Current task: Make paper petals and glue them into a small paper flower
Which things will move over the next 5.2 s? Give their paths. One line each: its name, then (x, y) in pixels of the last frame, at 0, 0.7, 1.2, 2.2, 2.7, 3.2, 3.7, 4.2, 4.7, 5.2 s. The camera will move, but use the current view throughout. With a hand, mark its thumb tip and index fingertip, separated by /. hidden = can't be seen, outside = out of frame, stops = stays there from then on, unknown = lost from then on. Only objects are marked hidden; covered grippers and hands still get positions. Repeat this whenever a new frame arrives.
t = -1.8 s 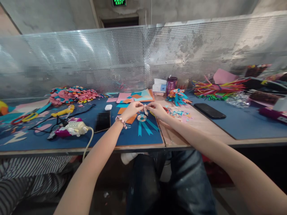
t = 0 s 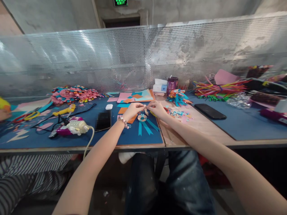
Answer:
small pale pink paper petal: (146, 110) (141, 106) (140, 106) (144, 104) (145, 104) (145, 104) (144, 103) (144, 104) (139, 104) (129, 108)
left hand: (146, 108)/(146, 107) (142, 105)/(142, 107) (142, 105)/(141, 106) (144, 105)/(146, 104) (146, 105)/(147, 103) (146, 105)/(148, 104) (144, 104)/(146, 103) (145, 105)/(143, 100) (139, 104)/(137, 101) (131, 108)/(128, 106)
right hand: (146, 106)/(147, 109) (144, 112)/(148, 112) (144, 104)/(146, 107) (145, 103)/(146, 106) unknown

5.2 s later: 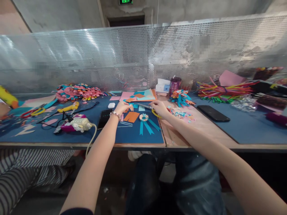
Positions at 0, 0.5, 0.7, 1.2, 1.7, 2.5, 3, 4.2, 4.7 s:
yellow-handled scissors: (152, 110) (152, 110) (152, 110) (154, 111) (153, 110) (156, 108) stops
left hand: (133, 107)/(130, 105) (133, 108)/(130, 107) (131, 108)/(128, 106) (130, 107)/(130, 106) (133, 107)/(133, 108) (136, 108)/(134, 110) (135, 107)/(134, 107) (140, 110)/(142, 110) (141, 110)/(142, 110)
right hand: (151, 104)/(149, 107) (151, 107)/(149, 109) (150, 106)/(148, 108) (151, 108)/(156, 109) (151, 110)/(157, 109) (158, 109)/(158, 107) (157, 112)/(150, 110) (161, 112)/(158, 116) unknown

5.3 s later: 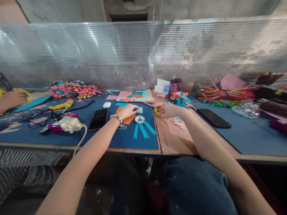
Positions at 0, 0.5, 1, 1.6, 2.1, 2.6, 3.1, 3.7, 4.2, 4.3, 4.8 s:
paper flower with teal center: (139, 119) (139, 119) (140, 119) (161, 104) (175, 114) (158, 111) (143, 114) (141, 120) (141, 120) (141, 120) (143, 112)
small light blue paper piece: (140, 110) (143, 106) (136, 103) (143, 106) stops
left hand: (139, 111)/(141, 109) (141, 107)/(145, 101) (134, 105)/(136, 98) (138, 111)/(140, 105) (145, 108)/(145, 106) (155, 112)/(155, 114) (138, 101)/(139, 104) (142, 115)/(139, 115) (142, 118)/(138, 118) (142, 117)/(138, 118) (142, 108)/(138, 110)
right hand: (160, 116)/(161, 115) (148, 106)/(147, 100) (140, 114)/(142, 115) (162, 103)/(163, 104) (180, 114)/(178, 114) (163, 106)/(164, 108) (147, 111)/(147, 112) (161, 124)/(166, 120) (161, 121)/(169, 120) (152, 120)/(159, 119) (145, 110)/(146, 111)

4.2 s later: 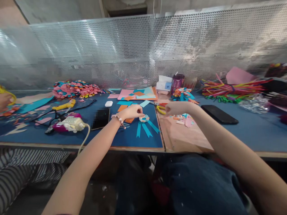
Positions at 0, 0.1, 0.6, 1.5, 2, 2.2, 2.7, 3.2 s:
small pale pink paper petal: (129, 108) (129, 108) (129, 108) (129, 108) (129, 108) (129, 108) (130, 105) (134, 99)
paper flower with teal center: (144, 118) (144, 118) (145, 110) (146, 106) (146, 105) (146, 107) (145, 107) (142, 119)
left hand: (145, 116)/(141, 116) (145, 115)/(141, 116) (144, 106)/(141, 108) (144, 106)/(142, 98) (133, 101)/(132, 101) (133, 105)/(130, 106) (135, 107)/(132, 109) (137, 102)/(134, 105)
right hand: (164, 119)/(172, 117) (155, 118)/(162, 117) (147, 108)/(149, 109) (147, 109)/(148, 105) (148, 109)/(149, 102) (148, 111)/(148, 104) (148, 111)/(147, 106) (146, 116)/(142, 115)

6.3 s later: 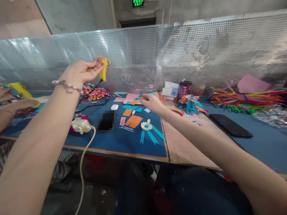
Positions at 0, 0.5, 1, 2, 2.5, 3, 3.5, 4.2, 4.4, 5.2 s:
yellow hot glue gun: (104, 67) (134, 64) (163, 98) (165, 109) (157, 110) stops
left hand: (97, 66)/(105, 61) (150, 74)/(154, 71) (152, 103)/(150, 108) (139, 103)/(138, 105) (135, 99)/(135, 102) (138, 102)/(138, 104) stops
right hand: (140, 99)/(139, 97) (136, 79)/(129, 82) (157, 103)/(154, 107) (159, 110)/(155, 113) (150, 114)/(150, 119) (149, 115)/(150, 121) stops

